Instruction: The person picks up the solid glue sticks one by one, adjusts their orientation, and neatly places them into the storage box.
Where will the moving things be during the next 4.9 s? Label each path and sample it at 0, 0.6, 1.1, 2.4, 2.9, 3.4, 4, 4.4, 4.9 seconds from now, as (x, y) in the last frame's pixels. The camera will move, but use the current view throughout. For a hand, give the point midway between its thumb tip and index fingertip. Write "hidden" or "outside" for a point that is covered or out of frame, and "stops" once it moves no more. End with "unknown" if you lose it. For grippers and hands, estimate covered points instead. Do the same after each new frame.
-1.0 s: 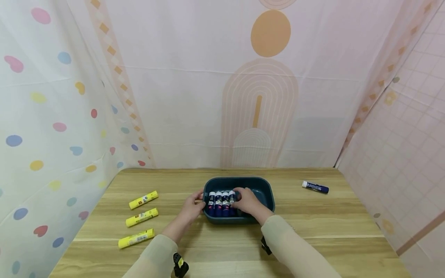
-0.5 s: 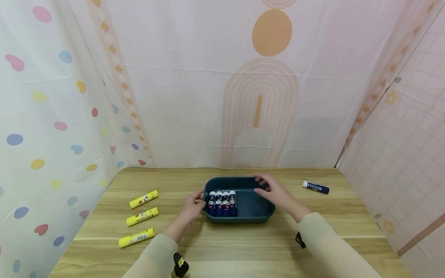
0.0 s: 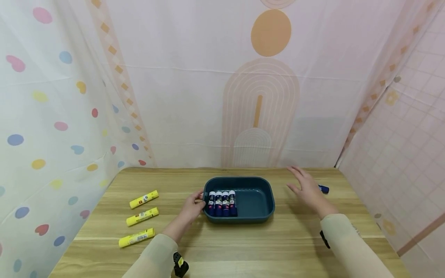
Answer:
blue glue stick with white end: (321, 188) (314, 187) (315, 188) (309, 188) (299, 187) (283, 190) (255, 196) (245, 199) (240, 203)
right hand: (276, 176) (296, 183) (300, 186) (295, 182) (285, 179) (270, 182) (244, 188) (233, 192) (228, 195)

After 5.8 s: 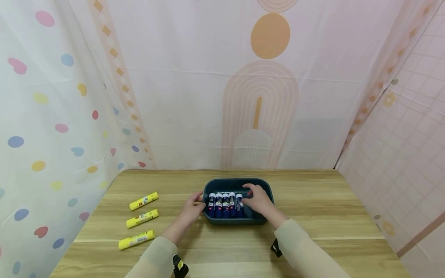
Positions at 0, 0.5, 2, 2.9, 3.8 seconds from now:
yellow glue stick: (136, 239) (136, 239) (141, 237) (164, 225) (198, 210)
left hand: (194, 197) (180, 199) (140, 230) (159, 213) (191, 197)
right hand: (232, 192) (255, 184) (260, 192) stops

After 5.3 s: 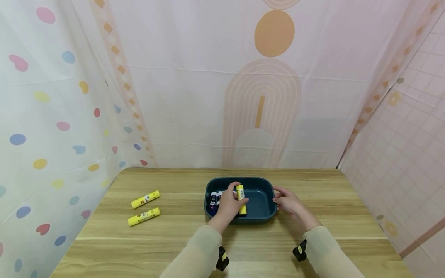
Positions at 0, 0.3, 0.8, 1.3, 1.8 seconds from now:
yellow glue stick: (241, 200) (248, 202) (250, 203) stops
left hand: (233, 189) (240, 192) (243, 196) (240, 194) (227, 186)

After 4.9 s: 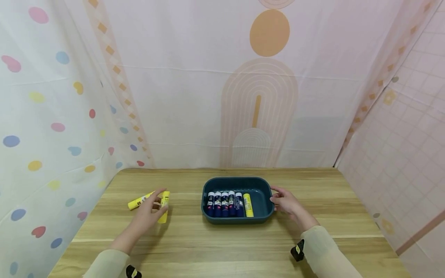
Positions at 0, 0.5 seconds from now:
yellow glue stick: (164, 207) (183, 205)
left hand: (158, 196) (174, 194)

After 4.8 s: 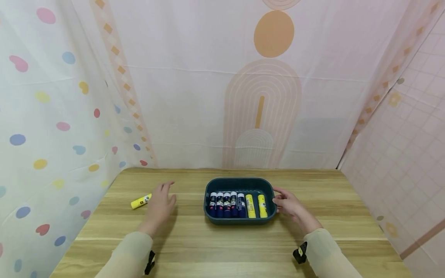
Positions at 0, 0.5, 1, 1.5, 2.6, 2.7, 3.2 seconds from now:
yellow glue stick: (145, 200) (145, 200) (146, 199) (148, 202) (172, 194) (175, 193) (203, 188)
left hand: (166, 187) (143, 196) (146, 196) (147, 197) (163, 184) (166, 183) (193, 177)

